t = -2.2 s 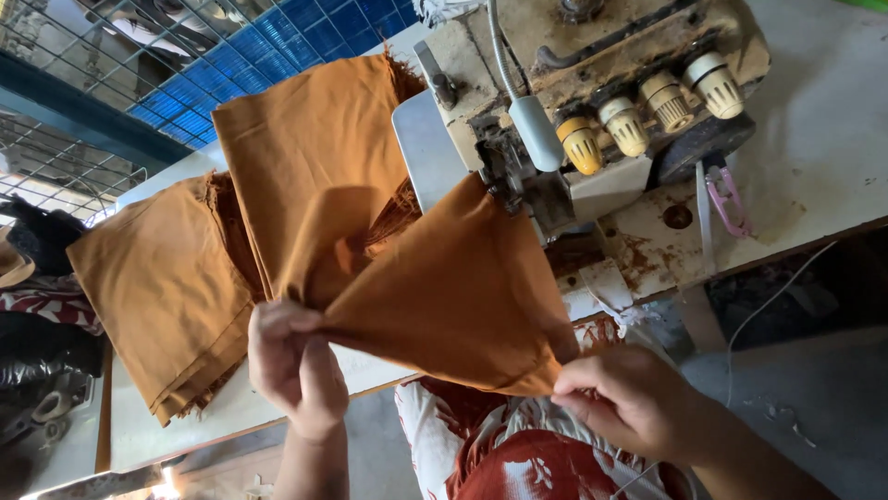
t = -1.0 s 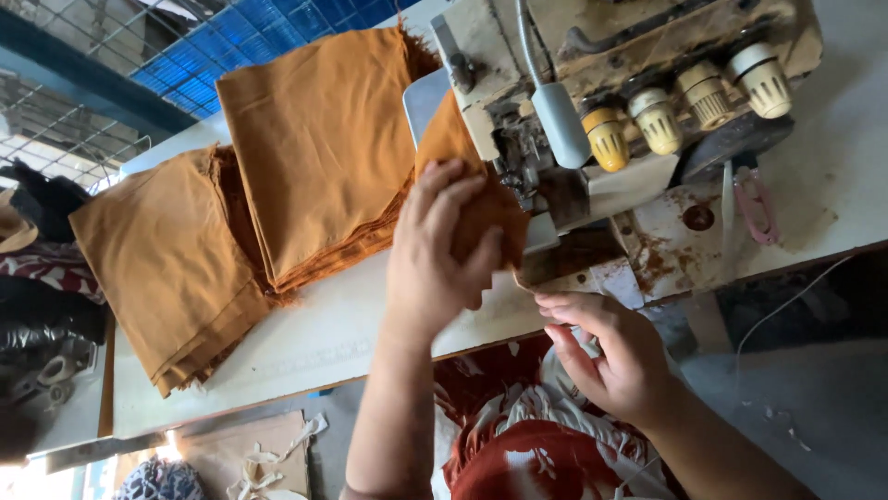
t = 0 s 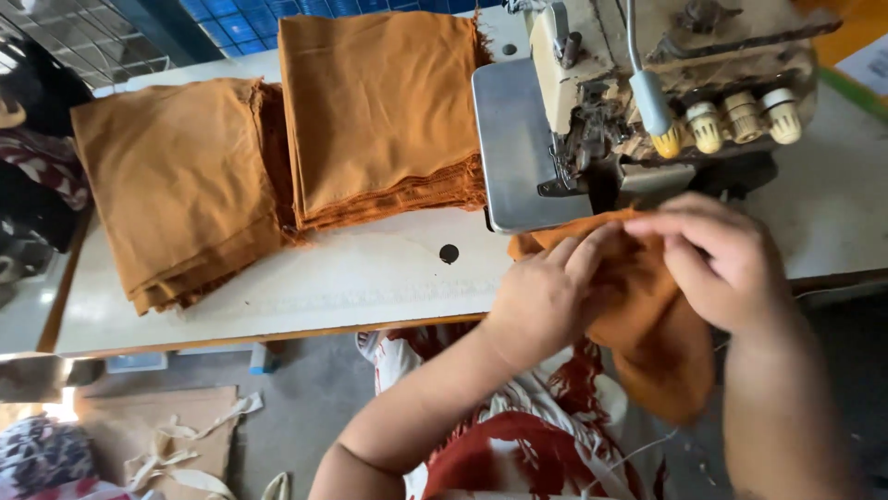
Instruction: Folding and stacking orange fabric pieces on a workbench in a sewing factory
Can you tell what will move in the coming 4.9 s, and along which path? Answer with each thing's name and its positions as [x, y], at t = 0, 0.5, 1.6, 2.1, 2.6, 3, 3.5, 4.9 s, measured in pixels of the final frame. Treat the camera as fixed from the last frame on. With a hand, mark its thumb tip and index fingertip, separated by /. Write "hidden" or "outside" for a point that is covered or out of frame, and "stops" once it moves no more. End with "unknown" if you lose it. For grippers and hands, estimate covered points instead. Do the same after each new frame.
orange fabric piece: [641, 306] [413, 432] [278, 288] [277, 94] outside [351, 35] [380, 98] [411, 104]
left hand: [615, 285]/[613, 225] [354, 392]/[383, 395] [29, 298]/[14, 321] unknown
right hand: [667, 225]/[634, 226] [633, 376]/[602, 329] [495, 134]/[489, 125] unknown

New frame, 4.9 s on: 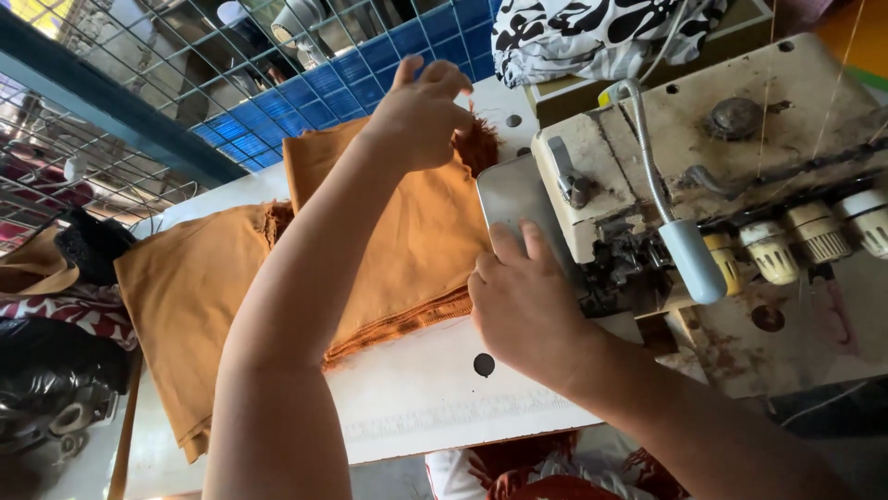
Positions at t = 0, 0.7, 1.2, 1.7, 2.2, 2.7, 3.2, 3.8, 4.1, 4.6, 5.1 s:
orange fabric piece: [409, 229] [424, 221] [397, 214] stops
orange fabric piece: [187, 306] [187, 306] [187, 306] [187, 306] [208, 326] [167, 362] outside outside outside [585, 362] [573, 340]
left hand: [442, 149]/[462, 148] [460, 105]/[470, 118] [442, 107]/[426, 92] [275, 328]/[248, 304] [292, 347]/[281, 343] [192, 396]/[208, 392] outside outside outside [575, 250]/[562, 240] [568, 234]/[548, 224]
right hand: [481, 291]/[491, 295] [481, 306]/[490, 294] [476, 311]/[482, 291] [467, 317]/[468, 297] [478, 296]/[471, 280] [479, 298]/[461, 290] outside outside/[564, 488] outside [687, 394]/[691, 362] [655, 388]/[646, 375]

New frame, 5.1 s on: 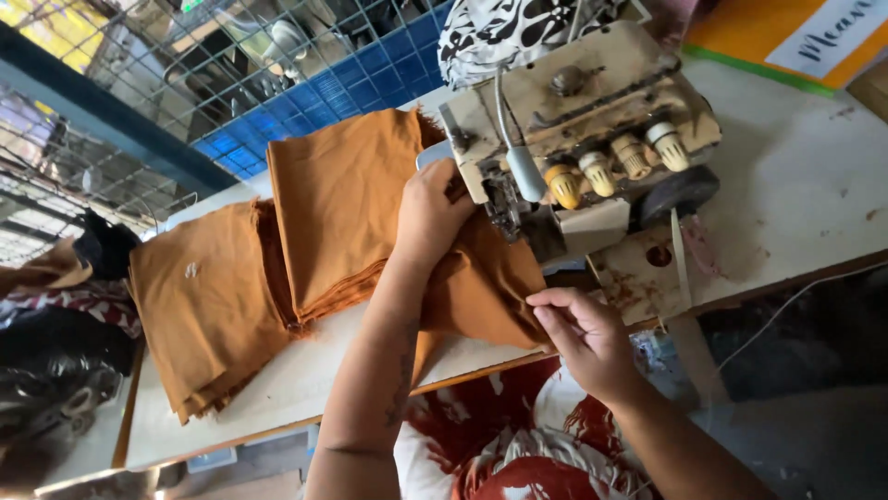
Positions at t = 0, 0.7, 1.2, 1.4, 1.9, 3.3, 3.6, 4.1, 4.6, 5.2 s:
orange fabric piece: [483, 285] [476, 324] [483, 344] [481, 333] [481, 320] [451, 294] [454, 268] [444, 274] [597, 340] [518, 410]
left hand: [473, 197]/[455, 189] [411, 268]/[407, 248] [420, 340]/[441, 326] [419, 335]/[437, 310] [424, 368]/[439, 337] [349, 309]/[360, 339] [525, 300]/[490, 250] [473, 290]/[437, 252] [586, 334]/[565, 281] [418, 430]/[457, 411]
right hand: [543, 315]/[537, 306] [538, 405]/[563, 411] [547, 466]/[594, 465] [546, 440]/[554, 442] [544, 421]/[583, 424] [540, 371]/[551, 374] [511, 352]/[512, 344] [520, 329]/[512, 285] [592, 238]/[591, 234] [605, 445]/[583, 400]

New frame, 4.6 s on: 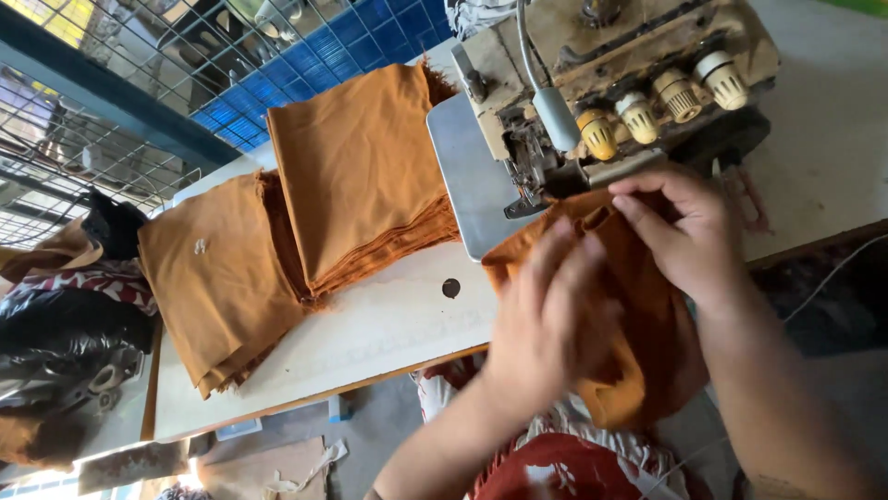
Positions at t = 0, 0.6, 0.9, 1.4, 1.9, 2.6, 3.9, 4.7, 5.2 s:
orange fabric piece: [624, 306] [548, 372] [436, 441] [348, 428] [300, 492] [322, 438] [201, 84] [370, 171] [381, 167]
left hand: [613, 300]/[591, 242] [435, 402]/[476, 383] [358, 474]/[372, 451] outside outside [67, 443]/[81, 429] [144, 162]/[132, 151] [386, 139]/[379, 136] [439, 94]/[439, 93]
right hand: [618, 196]/[618, 191] [631, 414]/[607, 368] outside/[399, 450] [372, 351]/[390, 369] outside [190, 489]/[259, 488] [336, 43]/[312, 47] [439, 200]/[443, 205] [444, 195]/[450, 203]

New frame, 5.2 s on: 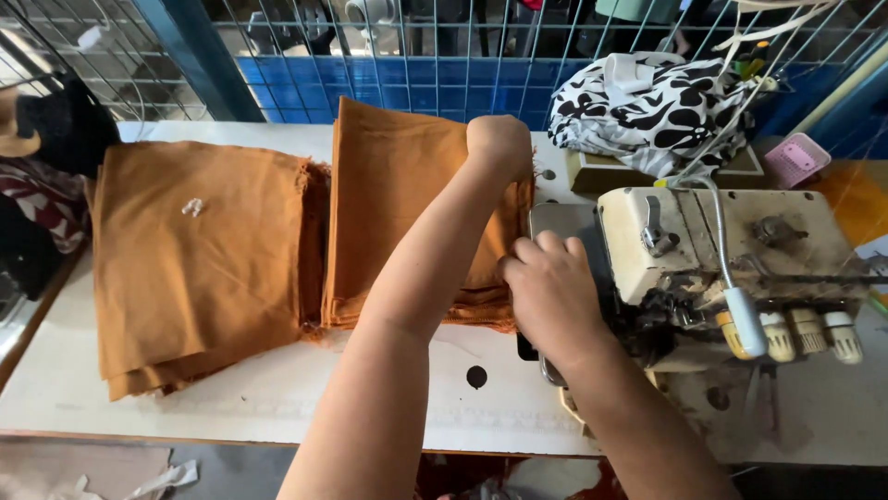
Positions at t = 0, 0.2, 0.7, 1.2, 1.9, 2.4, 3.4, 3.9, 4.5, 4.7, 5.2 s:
orange fabric piece: [201, 253] [201, 253] [201, 253] [201, 253] [201, 253] [201, 253] [232, 314] outside outside [439, 479] outside
small white fabric scrap: [191, 207] [191, 207] [191, 207] hidden hidden [125, 460] hidden hidden hidden hidden hidden
left hand: [511, 166]/[511, 165] [510, 155]/[514, 155] [523, 155]/[508, 151] [226, 214]/[195, 195] [173, 300]/[190, 295] [147, 481]/[153, 442] [298, 370]/[302, 364] outside outside outside outside
right hand: [515, 274]/[517, 284] [512, 279]/[516, 289] [514, 296]/[518, 289] [480, 294]/[499, 295] [486, 283]/[503, 293] [482, 289]/[497, 296] [458, 370]/[450, 355] outside outside/[615, 497] [440, 395]/[439, 364] outside

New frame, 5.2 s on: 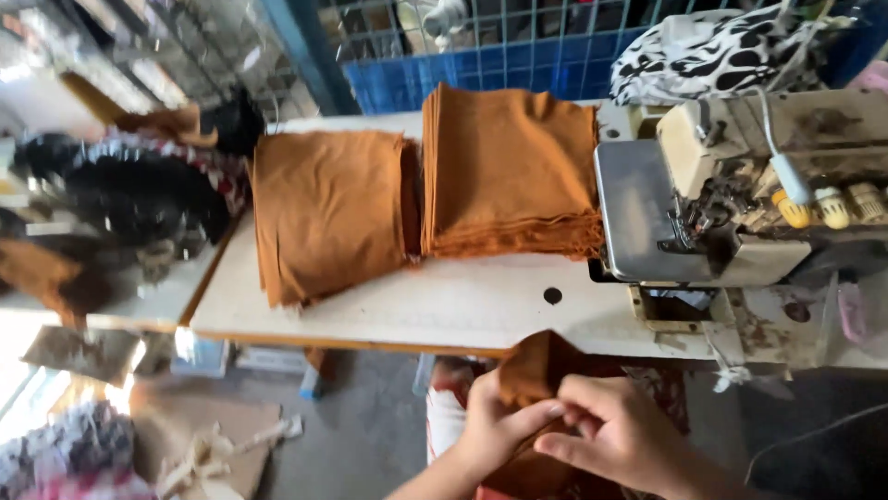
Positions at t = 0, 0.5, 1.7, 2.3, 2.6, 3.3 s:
orange fabric piece: [538, 382] [673, 425] [570, 314] [595, 292] [594, 285] [592, 265]
left hand: [559, 405]/[544, 404] [711, 468]/[680, 470] [611, 222]/[612, 219] [651, 188]/[639, 180] [655, 181]/[642, 180] [616, 264]/[638, 208]
right hand: [540, 443]/[577, 431] [672, 448]/[657, 426] [655, 345]/[657, 334] [696, 308]/[684, 302] [689, 312]/[683, 301] [706, 321]/[694, 300]

